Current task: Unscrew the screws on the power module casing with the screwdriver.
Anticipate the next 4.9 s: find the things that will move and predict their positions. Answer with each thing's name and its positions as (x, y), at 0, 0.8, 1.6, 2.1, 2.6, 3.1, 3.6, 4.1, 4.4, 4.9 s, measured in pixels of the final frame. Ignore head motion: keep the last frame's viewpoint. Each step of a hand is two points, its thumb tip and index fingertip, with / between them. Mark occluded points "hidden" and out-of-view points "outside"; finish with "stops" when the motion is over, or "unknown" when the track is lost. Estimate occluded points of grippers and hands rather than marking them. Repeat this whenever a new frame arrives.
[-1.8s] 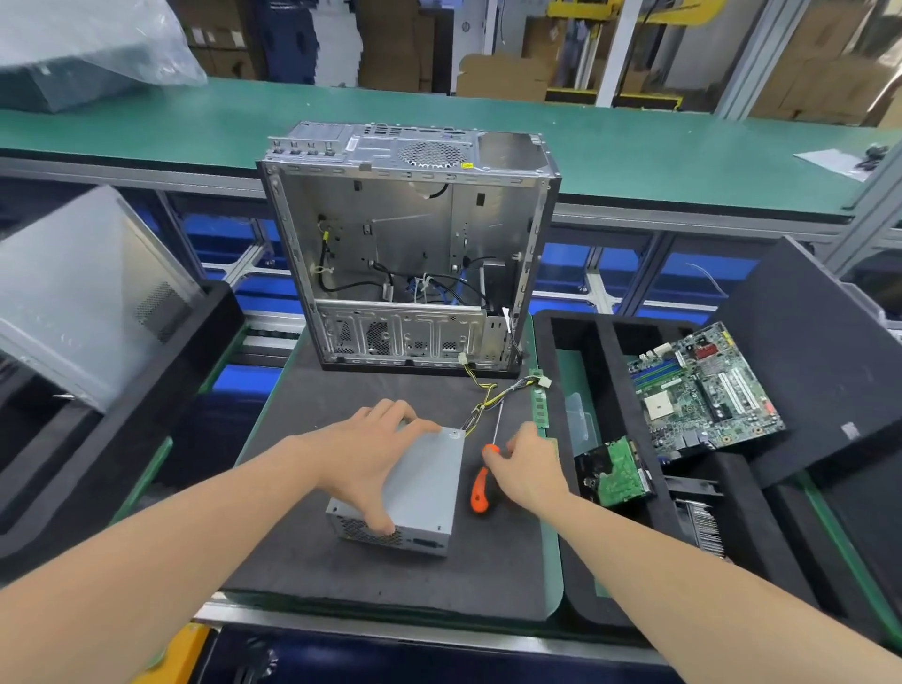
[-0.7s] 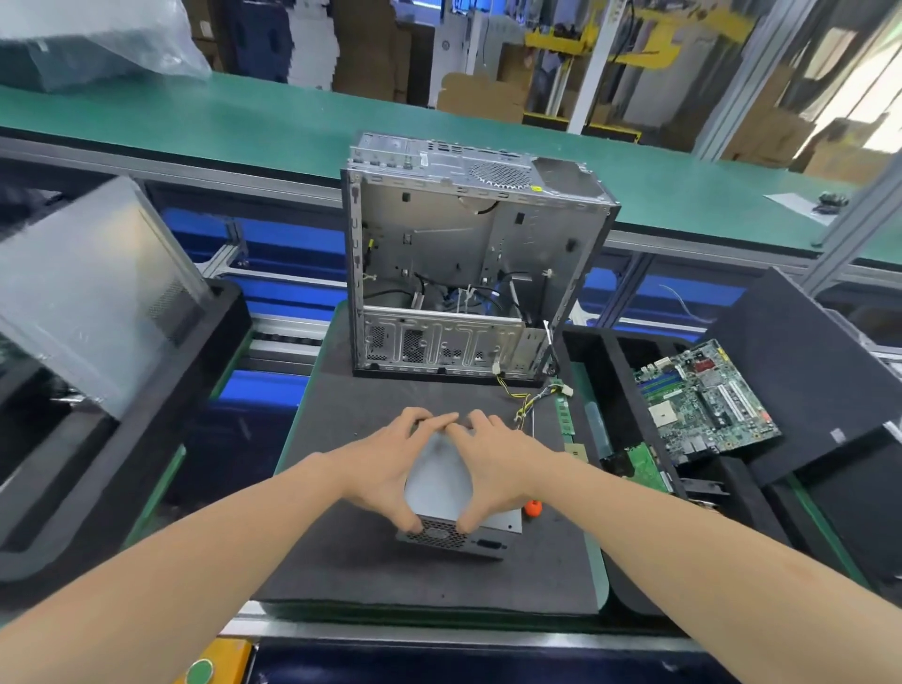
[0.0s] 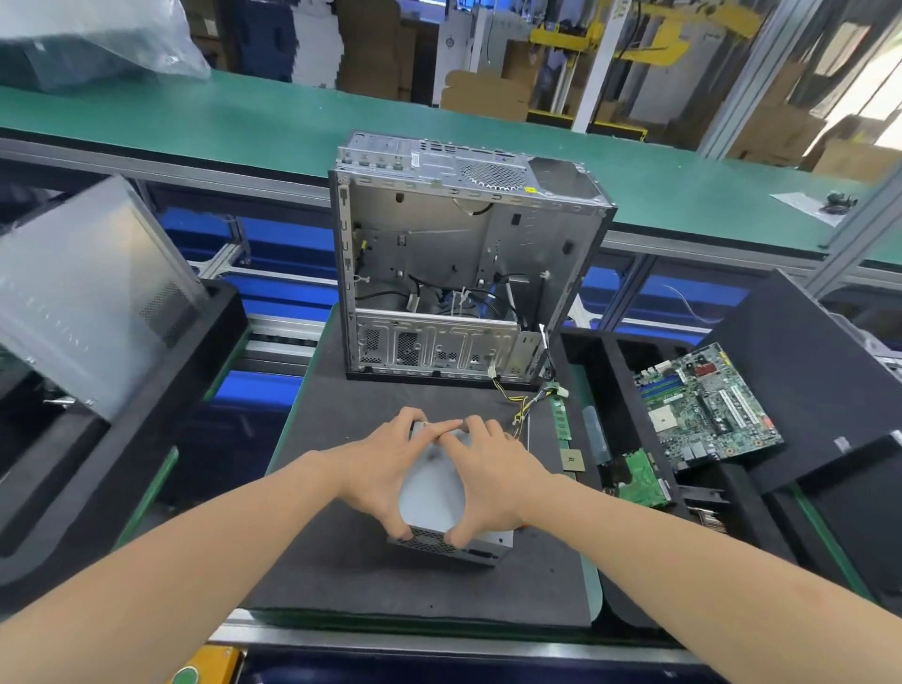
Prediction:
grey metal power supply: (448, 496) (459, 495) (463, 497) (461, 494) (456, 497) (457, 499) (456, 498) (453, 500) (464, 503) (456, 454)
orange and black screwdriver: (534, 491) (534, 491) (534, 491) (534, 491) (534, 491) (534, 491) (534, 491) (548, 479) (568, 433) (565, 404)
left hand: (407, 541)/(457, 419) (452, 547)/(504, 429) (461, 546)/(512, 453) (461, 544)/(506, 455) (455, 551)/(496, 462) (456, 555)/(493, 464) (453, 553)/(491, 467) (441, 563)/(501, 471) (478, 494)/(510, 449) (458, 424)/(464, 428)
right hand: (452, 539)/(445, 443) (548, 425)/(527, 432) (499, 442)/(509, 449) (501, 438)/(514, 448) (498, 437)/(509, 451) (497, 439)/(510, 450) (526, 451)/(509, 451) (533, 473)/(554, 451) (558, 438)/(568, 428) (555, 405)/(566, 410)

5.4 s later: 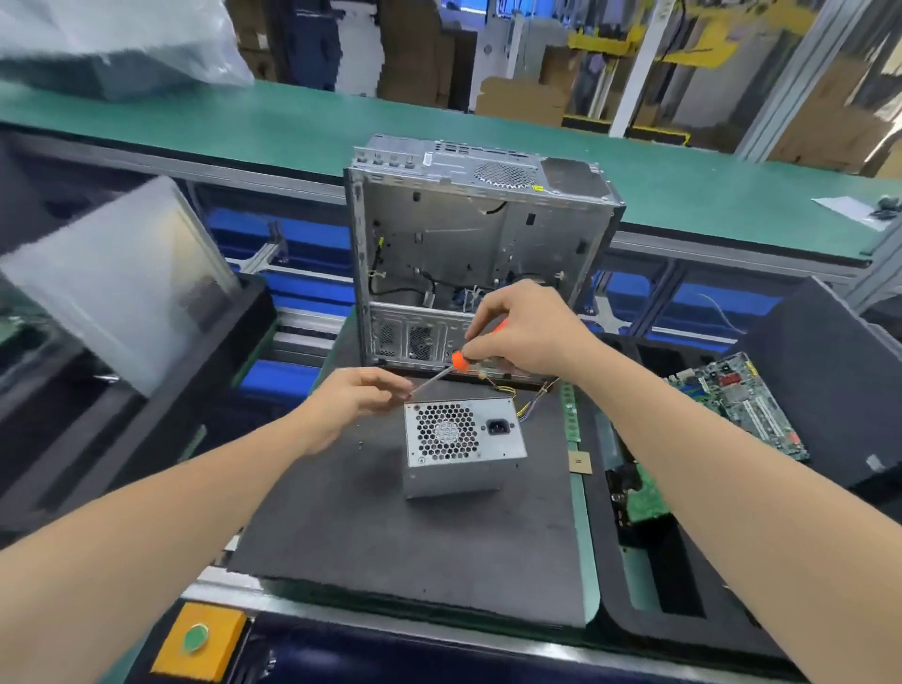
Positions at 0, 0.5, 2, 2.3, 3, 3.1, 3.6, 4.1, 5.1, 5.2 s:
orange and black screwdriver: (464, 358) (450, 368) (397, 341) (405, 338) (403, 337) (401, 341) (402, 340) (397, 339) stops
left hand: (380, 403)/(405, 391) (396, 432)/(414, 402) (417, 400)/(430, 388) (415, 392)/(431, 398) (420, 393)/(431, 386) (430, 391)/(436, 361) (430, 349)/(435, 343) (428, 353)/(437, 353) (429, 349)/(437, 359) (431, 350)/(436, 363)
right hand: (465, 356)/(473, 345) (457, 351)/(456, 348) (419, 346)/(407, 342) (368, 297)/(417, 289) (427, 321)/(409, 327) (429, 307)/(416, 333) (364, 284)/(415, 303) (413, 337)/(399, 340) (419, 327)/(417, 344) (420, 330)/(415, 344)

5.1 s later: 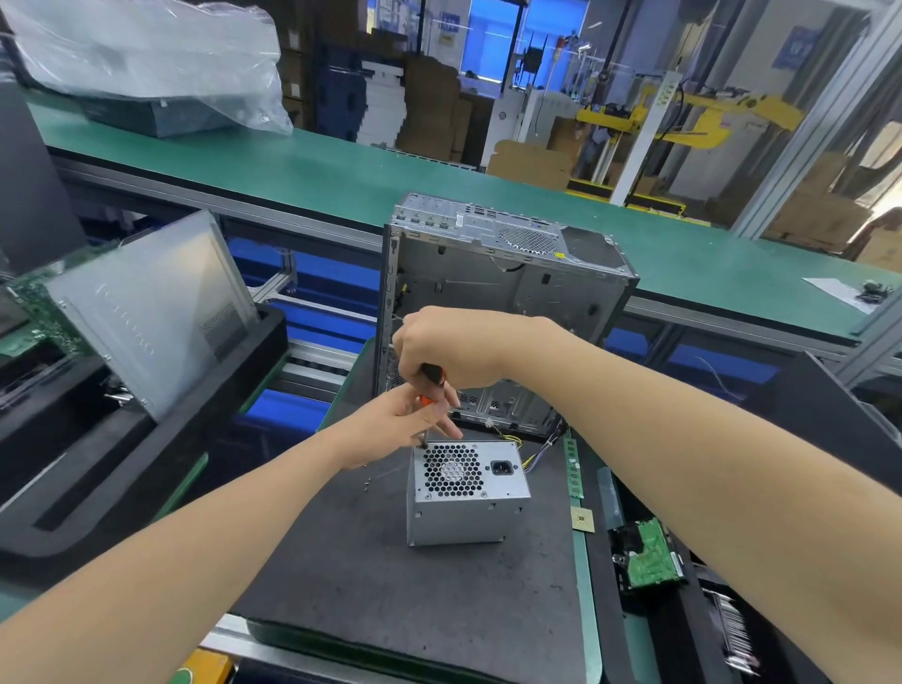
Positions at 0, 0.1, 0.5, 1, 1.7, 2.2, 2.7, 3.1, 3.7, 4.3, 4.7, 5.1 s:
orange and black screwdriver: (428, 391) (428, 391) (430, 395) (428, 390) (432, 391) (430, 395) (431, 395) (438, 393) stops
left hand: (457, 399)/(459, 407) (458, 400)/(458, 412) (460, 402)/(462, 404) (449, 399)/(451, 405) (452, 403)/(455, 402) (446, 405)/(452, 408) (422, 451)/(424, 445) (431, 448)/(425, 449) (423, 452)/(430, 451) stops
right hand: (446, 377)/(444, 393) (447, 379)/(443, 393) (393, 342)/(445, 370) (446, 370)/(439, 390) (430, 379)/(428, 374) (386, 345)/(439, 352) (437, 390)/(424, 381) (441, 384)/(426, 374) (447, 390)/(439, 380) (447, 391)/(440, 382) (447, 383)/(440, 377) (443, 381)/(438, 376)

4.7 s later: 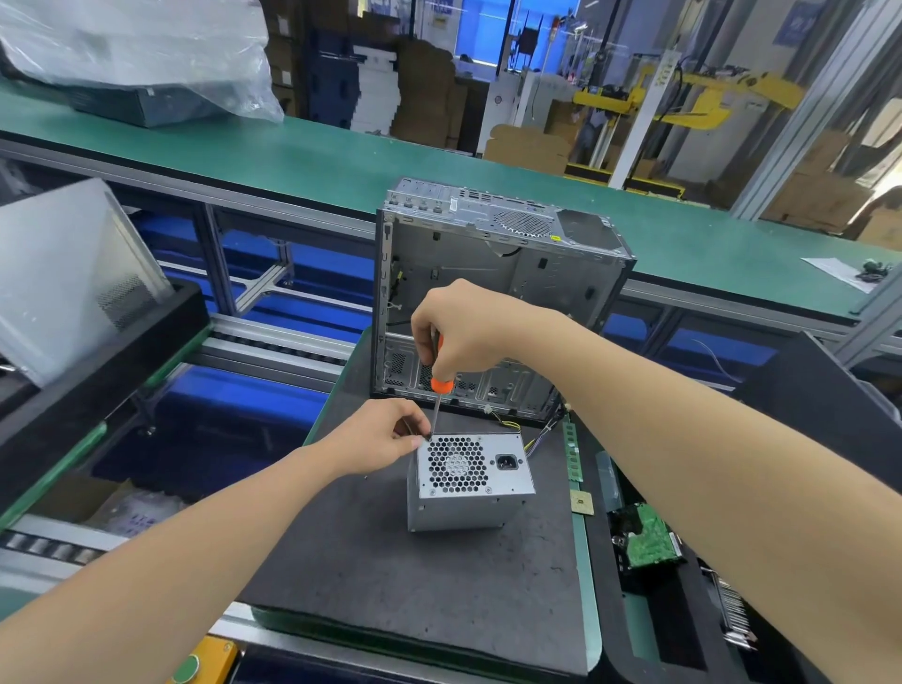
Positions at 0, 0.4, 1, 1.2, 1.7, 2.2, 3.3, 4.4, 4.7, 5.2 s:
orange and black screwdriver: (443, 381) (440, 380) (431, 387) (440, 382) (431, 386) (437, 385) (433, 354) (459, 372) (515, 391) (510, 393)
left hand: (420, 437)/(425, 436) (420, 438)/(426, 436) (426, 429)/(440, 419) (433, 418)/(442, 423) (432, 423)/(443, 425) (432, 439)/(430, 433) (390, 399)/(372, 418) (399, 407)/(416, 399) (462, 420)/(496, 425) (451, 423)/(490, 423)
right hand: (443, 369)/(436, 362) (439, 366)/(433, 361) (430, 382)/(419, 376) (392, 334)/(444, 335) (437, 379)/(421, 380) (428, 369)/(430, 357) (435, 346)/(431, 334) (459, 362)/(462, 352) (510, 368)/(518, 364) (510, 376)/(517, 372)

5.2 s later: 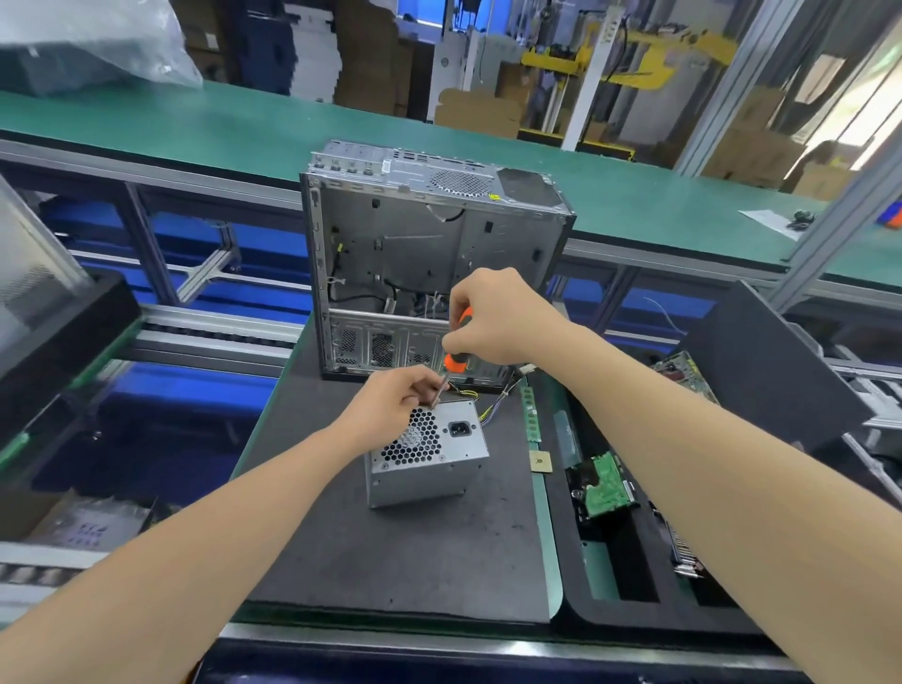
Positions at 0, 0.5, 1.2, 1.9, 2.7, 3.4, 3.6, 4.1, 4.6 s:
orange and black screwdriver: (457, 360) (454, 359) (446, 356) (438, 349) stops
left hand: (402, 396)/(441, 391) (412, 401)/(444, 396) (436, 397)/(442, 405) (431, 387)/(442, 395) (433, 374)/(449, 374) (435, 381)/(449, 376) (432, 384)/(450, 382) stops
right hand: (452, 341)/(459, 336) (447, 344)/(458, 336) (477, 334)/(454, 348) (467, 319)/(452, 340) (457, 326)/(447, 338) (432, 330)/(432, 321) (458, 316)/(440, 338) (422, 324)/(442, 315) (390, 302)/(450, 296)

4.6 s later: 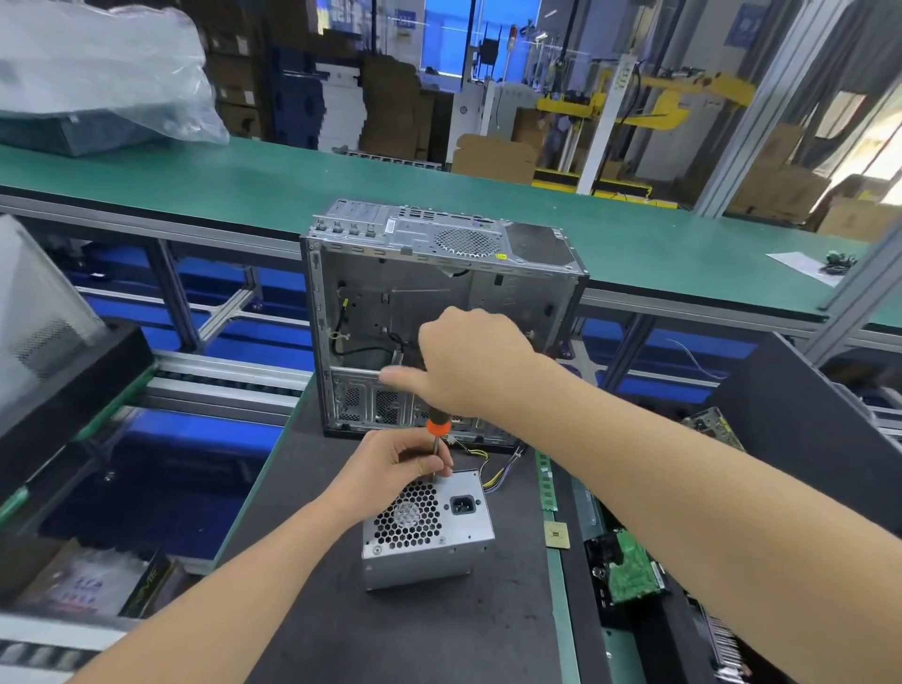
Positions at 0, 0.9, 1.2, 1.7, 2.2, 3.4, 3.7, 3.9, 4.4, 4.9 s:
orange and black screwdriver: (438, 424) (442, 425) (445, 426) (453, 420) (445, 422) (438, 424) (441, 429) (445, 429) (462, 434) (444, 420)
left hand: (435, 461)/(447, 463) (410, 463)/(435, 454) (421, 477)/(432, 477) (438, 478)/(436, 477) (416, 468)/(431, 478) (441, 474)/(449, 470) (441, 476)/(450, 472) (442, 470)/(459, 472) (431, 473)/(448, 476) (436, 469)/(440, 477)
right hand: (384, 377)/(449, 370) (426, 399)/(434, 389) (452, 416)/(438, 413) (457, 405)/(444, 404) (449, 411)/(438, 408) (430, 407)/(422, 386) (396, 391)/(442, 380) (439, 407)/(439, 379) (430, 369)/(492, 378) (429, 408)/(435, 390)

